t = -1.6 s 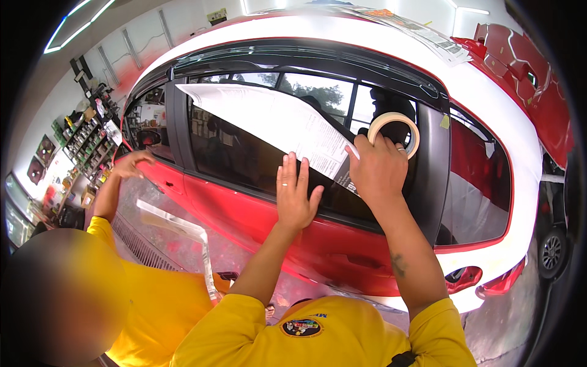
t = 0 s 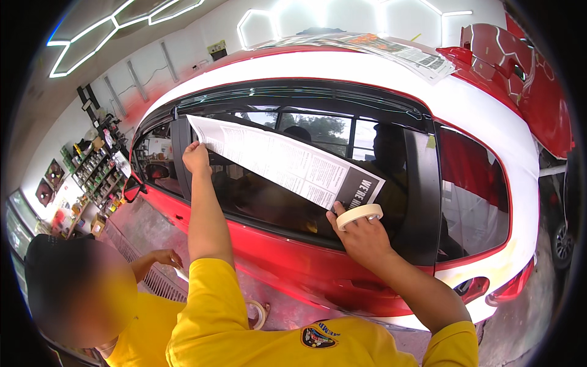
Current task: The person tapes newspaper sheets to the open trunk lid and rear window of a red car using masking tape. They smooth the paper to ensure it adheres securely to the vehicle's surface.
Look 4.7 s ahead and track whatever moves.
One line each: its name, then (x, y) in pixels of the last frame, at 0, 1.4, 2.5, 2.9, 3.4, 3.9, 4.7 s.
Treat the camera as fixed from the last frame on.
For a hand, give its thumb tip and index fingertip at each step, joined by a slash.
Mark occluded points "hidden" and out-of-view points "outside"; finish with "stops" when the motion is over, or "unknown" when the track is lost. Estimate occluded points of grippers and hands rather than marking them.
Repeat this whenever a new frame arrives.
newspaper strip with black headline: (289, 163) (485, 330) hidden hidden (562, 251) (559, 219) (556, 207)
masking tape roll: (360, 216) (521, 306) hidden hidden hidden hidden hidden
left hand: (202, 144)/(197, 142) (526, 287)/(529, 283) unknown
right hand: (347, 234)/(332, 214) (470, 332)/(523, 293) unknown

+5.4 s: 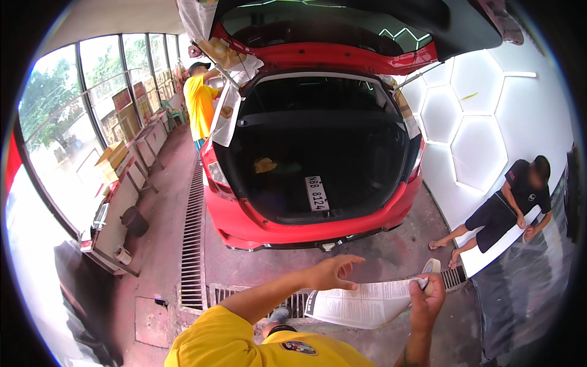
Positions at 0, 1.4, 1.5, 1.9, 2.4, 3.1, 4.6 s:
newspaper strip with black headline: (362, 305) outside outside outside (467, 336) (481, 276) (497, 287)
masking tape roll: (430, 272) (460, 366) outside (459, 356) (493, 334) (498, 282) (501, 269)
left hand: (353, 292)/(364, 267) outside outside outside/(425, 366) (466, 335)/(470, 326) (474, 261)/(475, 256) (498, 291)/(500, 287)
right hand: (410, 285)/(416, 282) outside/(439, 366) outside outside/(441, 366) (483, 339)/(483, 338) (490, 287)/(492, 286) (498, 277)/(498, 276)

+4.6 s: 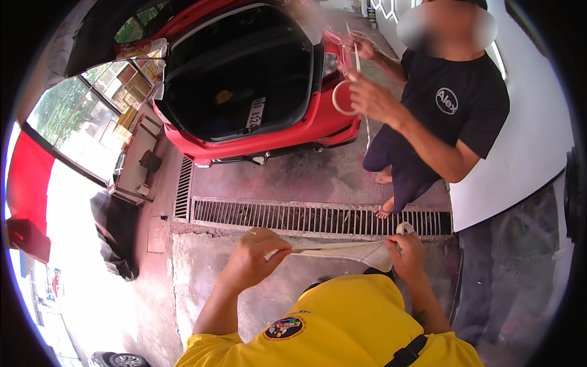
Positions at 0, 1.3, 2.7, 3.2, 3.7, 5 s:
newspaper strip with black headline: (338, 253) (397, 84) hidden hidden hidden outside
masking tape roll: (405, 232) (401, 77) hidden hidden hidden hidden
left hand: (288, 254)/(289, 249) (355, 53)/(356, 48) unknown
right hand: (389, 243)/(392, 241) (392, 88)/(387, 82) unknown

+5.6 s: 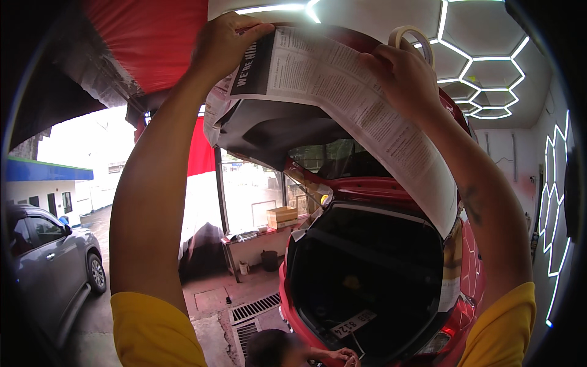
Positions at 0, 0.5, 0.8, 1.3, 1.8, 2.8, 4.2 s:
newspaper strip with black headline: (358, 101) (356, 78) (356, 80) (355, 84) (363, 80) (364, 83) (360, 78)
masking tape roll: (411, 49) (415, 29) (411, 33) (415, 35) (451, 68) (469, 94) (481, 126)
left hand: (270, 30)/(262, 23) (295, 28)/(286, 25) (312, 31)/(301, 25) (347, 33)/(330, 26) (362, 40)/(342, 30) (384, 59)/(366, 45) (436, 94)/(424, 81)
right hand: (363, 55)/(372, 55) (368, 36)/(378, 38) (358, 41)/(379, 47) (357, 42)/(380, 48) (407, 67)/(416, 70) (429, 89)/(435, 91) (455, 114)/(456, 120)

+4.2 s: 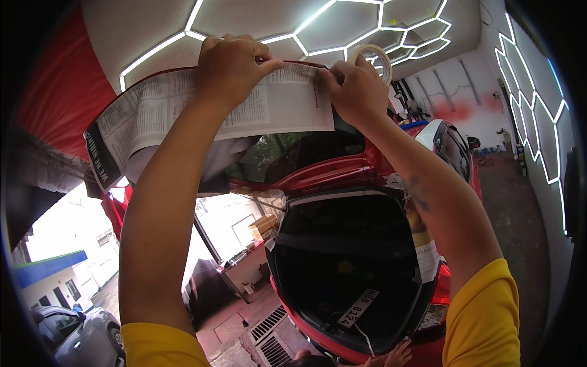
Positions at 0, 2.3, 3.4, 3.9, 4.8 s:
masking tape roll: (371, 66) (397, 326) outside outside outside
left hand: (281, 65)/(263, 59) (185, 317)/(174, 309) outside outside outside
right hand: (323, 72)/(336, 76) (400, 320)/(407, 294) outside outside outside

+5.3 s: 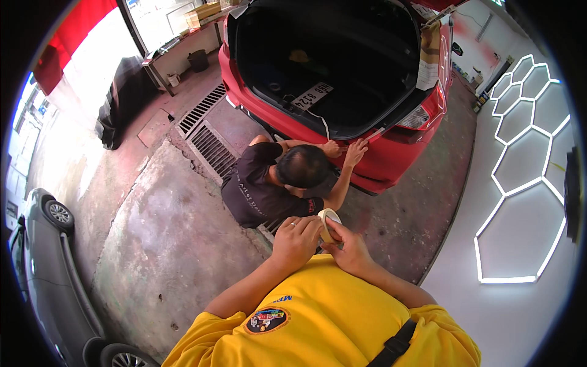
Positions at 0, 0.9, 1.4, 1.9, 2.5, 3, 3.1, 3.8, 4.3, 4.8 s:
masking tape roll: (329, 227) (349, 177) (516, 59) hidden hidden hidden hidden hidden hidden hidden
short piece of masking tape: hidden (307, 179) (419, 52) hidden hidden hidden hidden hidden hidden hidden
left hand: (320, 231)/(320, 224) (288, 181)/(281, 180) (376, 50)/(371, 38) unknown
right hand: (324, 246)/(327, 218) (329, 169)/(328, 147) (433, 58)/(440, 16) unknown

